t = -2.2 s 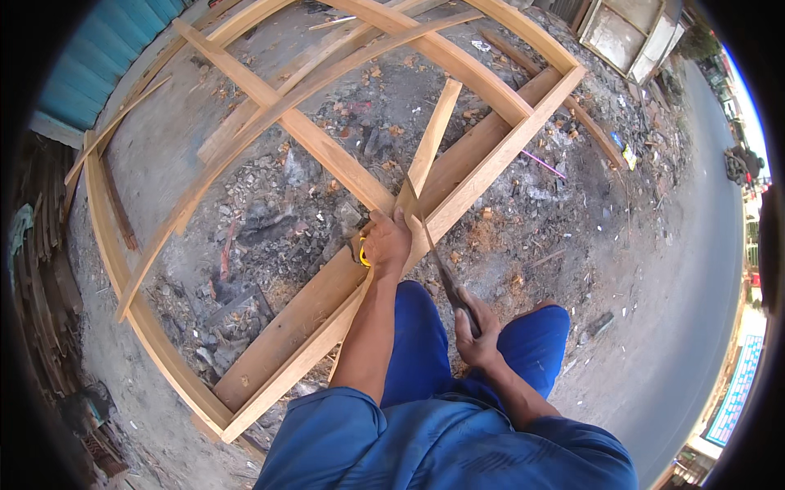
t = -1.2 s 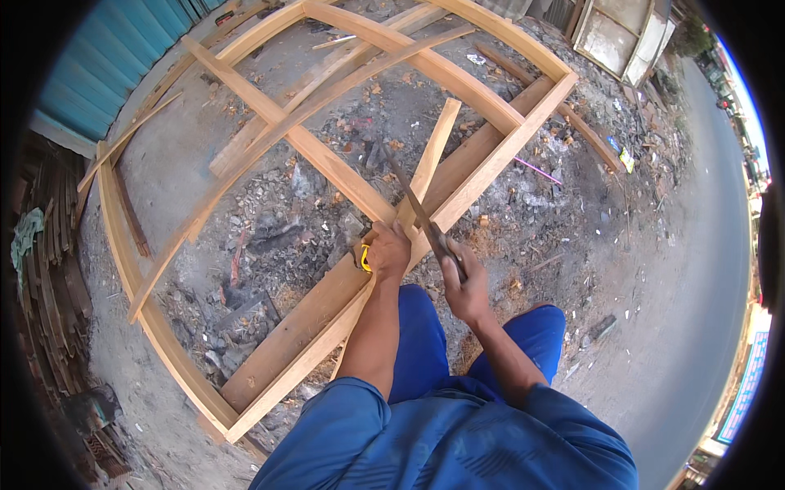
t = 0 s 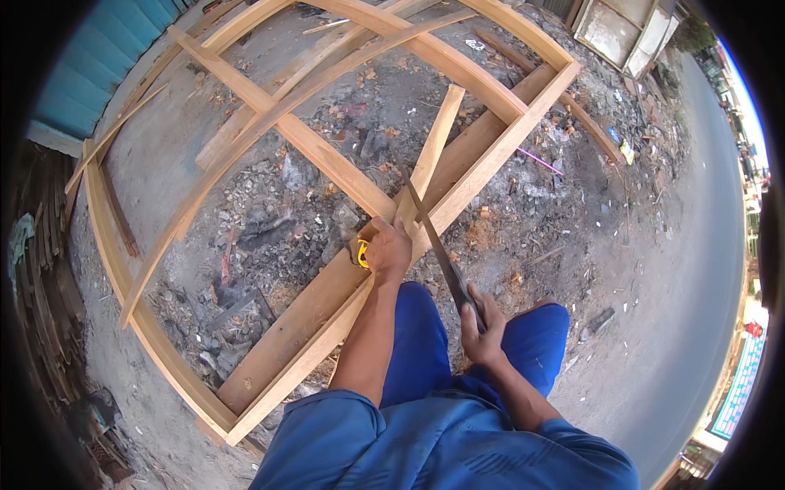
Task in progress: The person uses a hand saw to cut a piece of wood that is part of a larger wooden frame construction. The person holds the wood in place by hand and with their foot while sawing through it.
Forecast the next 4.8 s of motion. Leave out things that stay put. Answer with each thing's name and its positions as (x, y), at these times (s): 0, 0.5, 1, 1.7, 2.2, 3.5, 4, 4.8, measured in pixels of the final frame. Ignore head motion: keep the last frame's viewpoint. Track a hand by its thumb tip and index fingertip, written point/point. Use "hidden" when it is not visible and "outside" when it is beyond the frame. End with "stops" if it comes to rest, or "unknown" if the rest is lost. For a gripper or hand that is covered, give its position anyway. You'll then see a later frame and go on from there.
hand saw: (440, 255) (408, 168) (419, 168) (435, 236) (409, 172) (420, 206) (400, 166) (446, 260)
short pale wooden slat: (404, 214) (382, 293) (420, 208) (404, 214) (398, 219) (401, 212) stops
right hand: (466, 298)/(471, 278) (428, 188)/(426, 175) (444, 224)/(446, 204) (459, 277)/(461, 256) (419, 193)/(422, 176) (445, 245)/(445, 222) (421, 191)/(424, 178) (470, 313)/(472, 286)

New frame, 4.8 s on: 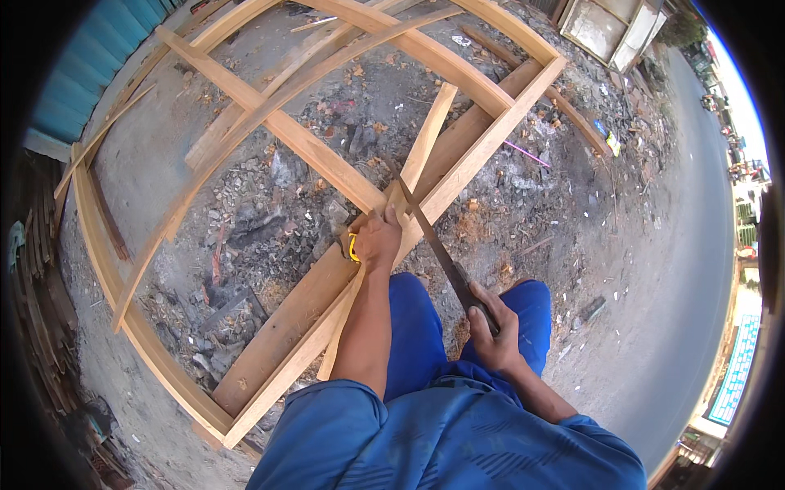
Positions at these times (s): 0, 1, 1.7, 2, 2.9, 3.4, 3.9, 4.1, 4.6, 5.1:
hand saw: (438, 247) (444, 262) (411, 171) (450, 264) (420, 193) (392, 169) (427, 238) (391, 167) (390, 171) (396, 172)
right hand: (466, 298)/(465, 272) (469, 315)/(469, 291) (409, 185)/(409, 169) (470, 315)/(471, 289) (432, 228)/(435, 207) (415, 200)/(417, 183) (452, 272)/(453, 248) (422, 206)/(423, 189) (426, 215)/(425, 198) (425, 213)/(425, 195)

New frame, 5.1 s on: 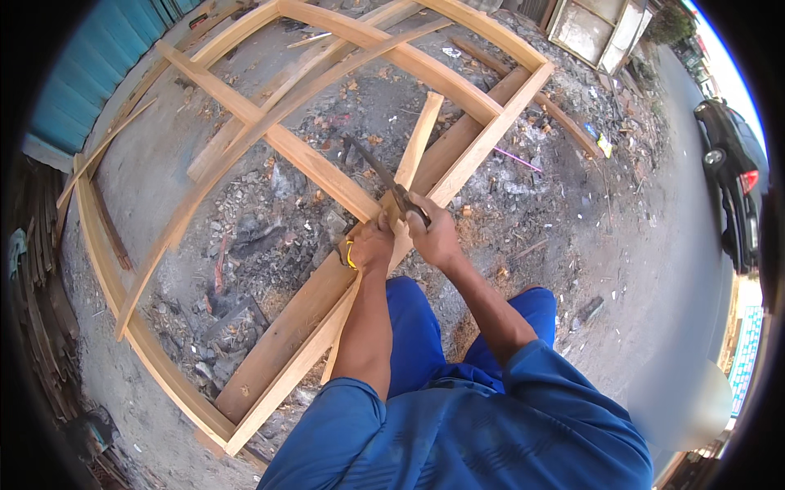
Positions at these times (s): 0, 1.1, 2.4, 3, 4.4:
hand saw: (388, 180) (439, 251) (390, 174) (428, 243) (430, 242)
left hand: (386, 212)/(376, 226) (371, 210)/(363, 224) (375, 207)/(365, 223) (370, 205)/(361, 221) (369, 208)/(359, 219)
right hand: (416, 218)/(416, 202) (474, 297)/(471, 271) (415, 207)/(413, 190) (460, 272)/(456, 249) (455, 275)/(453, 252)

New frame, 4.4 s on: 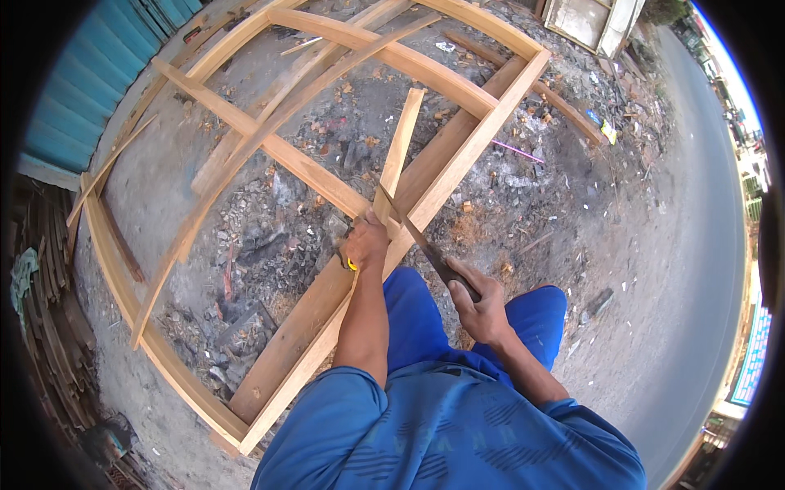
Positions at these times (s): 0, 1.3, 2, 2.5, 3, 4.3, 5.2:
hand saw: (424, 245) (483, 207) (479, 222) (488, 219) (504, 213) (491, 252) (491, 252)
short pale wooden slat: (380, 214) (282, 196) (330, 230) (327, 230) (333, 259) (337, 266) (281, 286)
left hand: (370, 211)/(362, 223) (197, 216)/(213, 205) (262, 251)/(276, 248) (266, 256)/(278, 255) (268, 311)/(271, 289) (230, 265)/(241, 248) (198, 298)/(203, 287)
right hand: (450, 277)/(448, 253) (534, 294)/(533, 265) (523, 297)/(524, 270) (528, 295)/(532, 267) (522, 286)/(534, 260) (466, 264)/(446, 262) (395, 249)/(377, 272)

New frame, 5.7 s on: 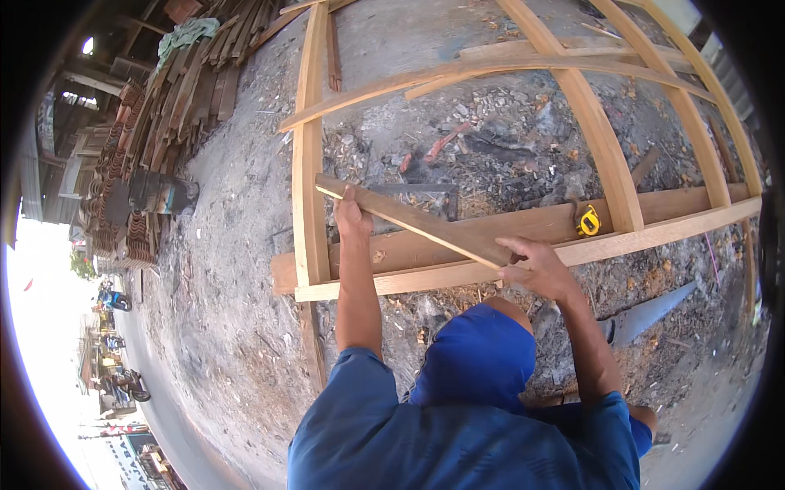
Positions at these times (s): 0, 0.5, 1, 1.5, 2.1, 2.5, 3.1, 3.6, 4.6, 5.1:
short pale wooden slat: (412, 220) (368, 243) (363, 232) (364, 232) (356, 233) (351, 234) (350, 232) (348, 234) (348, 234) (351, 227)
left hand: (346, 185)/(352, 184) (311, 208)/(296, 209) (306, 191)/(296, 189) (311, 195)/(301, 190) (309, 189)/(301, 186) (302, 195)/(294, 187) (318, 192)/(300, 184) (311, 226)/(299, 226) (323, 263)/(311, 265) (325, 250)/(313, 249)
right hand: (504, 273)/(503, 241) (435, 293)/(433, 268) (430, 281)/(428, 268) (418, 298)/(422, 272) (408, 292)/(412, 270) (395, 294)/(398, 265) (393, 300)/(395, 269) (445, 276)/(453, 247) (462, 258)/(470, 243) (406, 296)/(419, 265)

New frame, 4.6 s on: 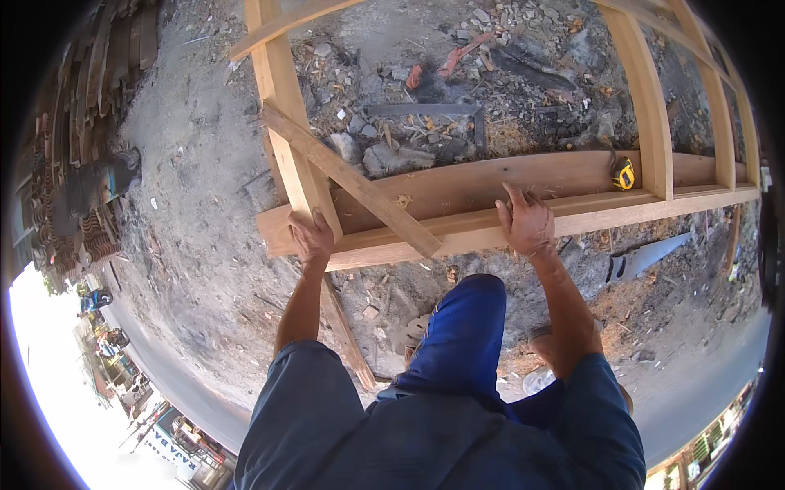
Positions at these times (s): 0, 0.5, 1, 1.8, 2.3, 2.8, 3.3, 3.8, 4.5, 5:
short pale wooden slat: (351, 180) (354, 170) (363, 166) (368, 158) (368, 163) (364, 159) (361, 160) (363, 156) (466, 208) (467, 217)
left hand: (316, 210)/(300, 216) (318, 197)/(300, 197) (317, 191)/(301, 190) (327, 187)/(295, 176) (328, 166)/(314, 137) (326, 166)/(316, 136) (327, 165)/(315, 135) (344, 174)/(330, 138) (553, 214)/(557, 181) (538, 208)/(542, 179)
right hand: (500, 203)/(507, 184) (443, 251)/(457, 216) (438, 248)/(452, 222) (440, 242)/(454, 219) (447, 242)/(452, 221) (448, 233)/(448, 223) (476, 242)/(480, 232) (632, 321)/(645, 308) (610, 299)/(618, 292) (599, 259)/(607, 253)

